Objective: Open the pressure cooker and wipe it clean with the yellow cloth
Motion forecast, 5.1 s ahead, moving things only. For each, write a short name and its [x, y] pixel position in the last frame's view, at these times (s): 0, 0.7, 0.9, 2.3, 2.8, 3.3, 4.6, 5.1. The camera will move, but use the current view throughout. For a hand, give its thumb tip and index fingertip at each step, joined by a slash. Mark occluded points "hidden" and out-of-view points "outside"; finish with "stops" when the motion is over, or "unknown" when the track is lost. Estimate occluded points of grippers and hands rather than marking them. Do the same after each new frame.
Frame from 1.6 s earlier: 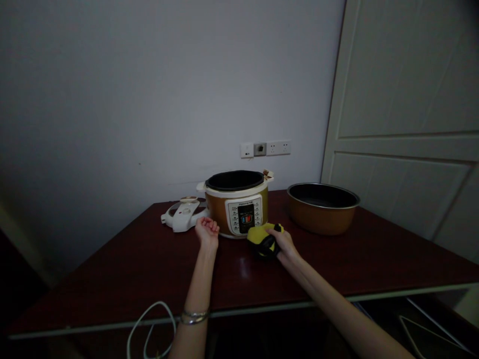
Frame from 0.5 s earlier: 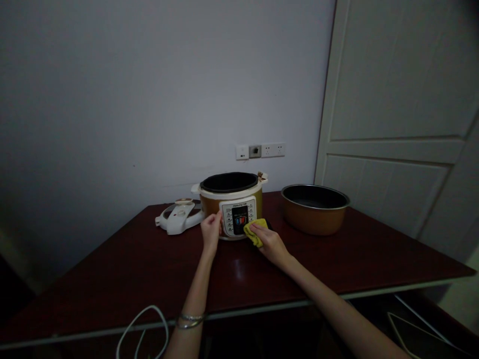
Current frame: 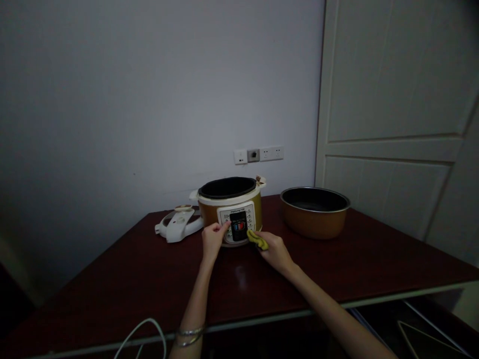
yellow cleaning cloth: [257, 239] [258, 213] [260, 230] [261, 239] [267, 226] [271, 220] [263, 231] [266, 191]
left hand: [230, 222]/[222, 236] [230, 221]/[220, 235] [230, 222]/[220, 235] [230, 222]/[221, 236] [185, 197]/[193, 203] unknown
right hand: [261, 245]/[251, 233] [261, 223]/[252, 208] [264, 235]/[253, 222] [267, 246]/[252, 233] [266, 232]/[260, 218] [269, 223]/[267, 211] [268, 239]/[255, 223] [264, 194]/[262, 185]

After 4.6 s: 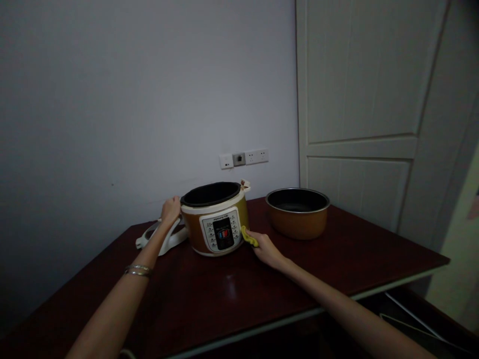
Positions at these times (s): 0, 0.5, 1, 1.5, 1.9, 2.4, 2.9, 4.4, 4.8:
yellow cleaning cloth: [249, 237] [251, 196] [246, 226] [256, 211] [252, 211] [248, 239] [246, 214] [255, 259] [252, 261]
left hand: [176, 197]/[180, 201] [232, 213]/[234, 211] [233, 218]/[238, 213] [233, 218]/[238, 213] [233, 219]/[237, 212] [233, 219]/[238, 212] [233, 219]/[238, 212] [243, 263]/[243, 266] [241, 258]/[242, 255]
right hand: [254, 245]/[240, 230] [249, 199]/[246, 190] [246, 235]/[239, 219] [253, 215]/[251, 204] [249, 211]/[247, 204] [245, 239]/[240, 228] [250, 222]/[240, 210] [256, 244]/[254, 243] [253, 246]/[253, 247]

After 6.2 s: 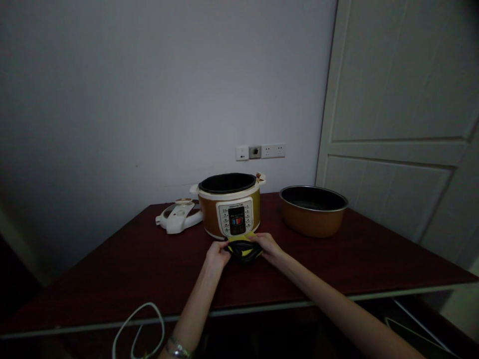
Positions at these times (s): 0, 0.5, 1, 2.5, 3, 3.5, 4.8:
yellow cleaning cloth: [243, 247] [229, 250] [204, 246] [203, 204] [204, 202] [206, 208] [207, 213]
left hand: [231, 243]/[229, 232] [217, 241]/[219, 234] [195, 235]/[198, 228] [212, 208]/[203, 195] [210, 206]/[198, 195] [209, 211]/[198, 204] [202, 208]/[197, 204]
right hand: [247, 238]/[246, 239] [235, 244]/[234, 241] [211, 243]/[210, 238] [272, 231]/[269, 229] [271, 233]/[268, 231] [271, 234]/[268, 232] [268, 238]/[266, 235]

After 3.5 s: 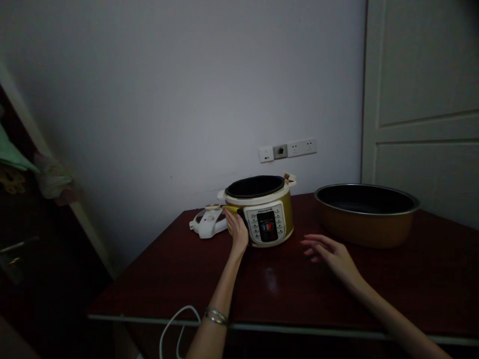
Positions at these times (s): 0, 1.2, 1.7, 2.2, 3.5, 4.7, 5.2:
yellow cleaning cloth: [234, 212] [235, 218] [236, 213] [237, 209] hidden hidden [227, 204]

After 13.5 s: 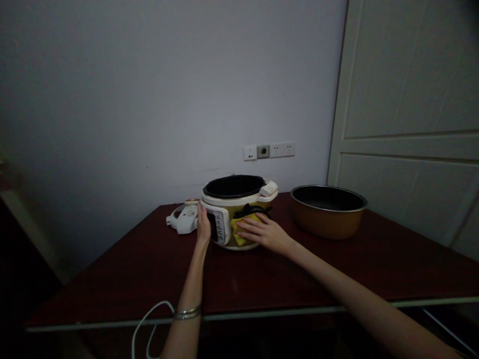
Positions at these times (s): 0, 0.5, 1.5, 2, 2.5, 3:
yellow cleaning cloth: [247, 224] [249, 231] [248, 239] [279, 228] [283, 199] [282, 201]
left hand: [202, 207]/[200, 201] [203, 206]/[201, 200] [203, 206]/[200, 200] [220, 211]/[201, 202] [231, 218]/[201, 204] [227, 213]/[209, 195]
right hand: [252, 236]/[238, 233] [251, 246]/[237, 243] [249, 253]/[239, 250] [282, 224]/[280, 217] [285, 194]/[284, 193] [283, 197]/[283, 194]

